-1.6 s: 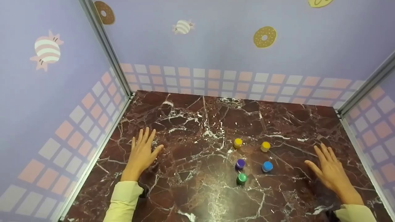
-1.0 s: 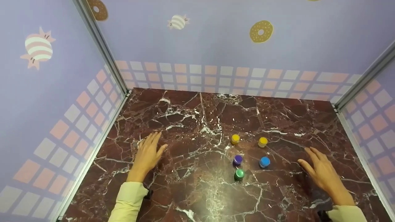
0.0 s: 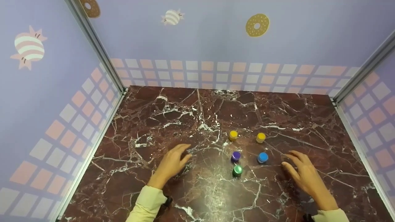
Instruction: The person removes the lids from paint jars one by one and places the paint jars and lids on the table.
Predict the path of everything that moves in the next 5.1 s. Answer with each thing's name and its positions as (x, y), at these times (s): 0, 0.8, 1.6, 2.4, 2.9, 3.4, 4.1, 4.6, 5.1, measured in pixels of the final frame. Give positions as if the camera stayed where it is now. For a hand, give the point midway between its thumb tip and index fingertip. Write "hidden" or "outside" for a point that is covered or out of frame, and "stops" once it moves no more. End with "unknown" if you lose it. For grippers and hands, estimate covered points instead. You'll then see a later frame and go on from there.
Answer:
green paint jar: (236, 173) (236, 173) (236, 173) (236, 172) (230, 175) (221, 178) (213, 181) stops
green jar lid: (238, 170) (238, 170) (238, 170) (237, 169) (231, 173) (221, 176) (214, 179) stops
left hand: (189, 147) (214, 160) (229, 167) (231, 169) (227, 172) (217, 175) (210, 179) stops
right hand: (282, 157) (260, 162) (237, 166) (234, 168) (228, 171) (219, 174) (211, 177) stops

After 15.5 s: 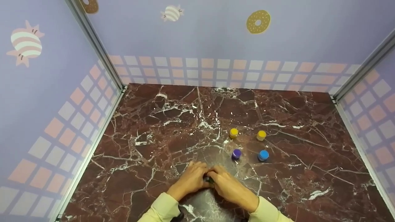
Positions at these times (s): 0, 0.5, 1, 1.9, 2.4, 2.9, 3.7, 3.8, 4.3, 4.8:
green paint jar: (209, 179) (210, 180) (213, 179) (206, 176) (200, 171) (191, 164) (183, 151) (183, 150) (182, 145) (180, 139)
green jar lid: (211, 179) (213, 179) (218, 171) (227, 176) (229, 177) (228, 178) stops
left hand: (210, 178) (210, 178) (210, 178) (204, 173) (198, 169) (191, 162) (183, 150) (182, 149) (182, 143) (181, 138)
right hand: (207, 176) (210, 177) (216, 170) (227, 173) (228, 174) (225, 176) stops

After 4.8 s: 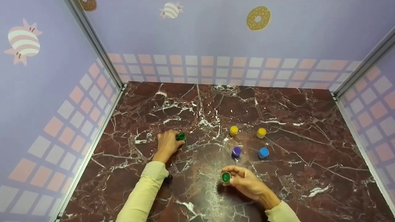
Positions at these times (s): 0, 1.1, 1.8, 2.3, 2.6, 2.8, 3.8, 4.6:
green paint jar: (180, 137) (178, 129) stops
green jar lid: (226, 177) (226, 176) (224, 174) (220, 169) (215, 166) (213, 164) (194, 132) (190, 125)
left hand: (180, 136) (178, 127) stops
right hand: (224, 174) (224, 173) (222, 172) (217, 166) (213, 163) (212, 161) (191, 130) (187, 124)

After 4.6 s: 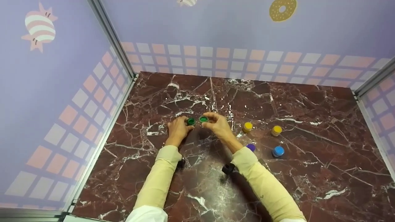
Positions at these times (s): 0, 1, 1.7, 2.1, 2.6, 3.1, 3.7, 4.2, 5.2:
right hand: (201, 118) (200, 123) (199, 122) (199, 121) (200, 121) (200, 121) (202, 121) (208, 125) (248, 128)

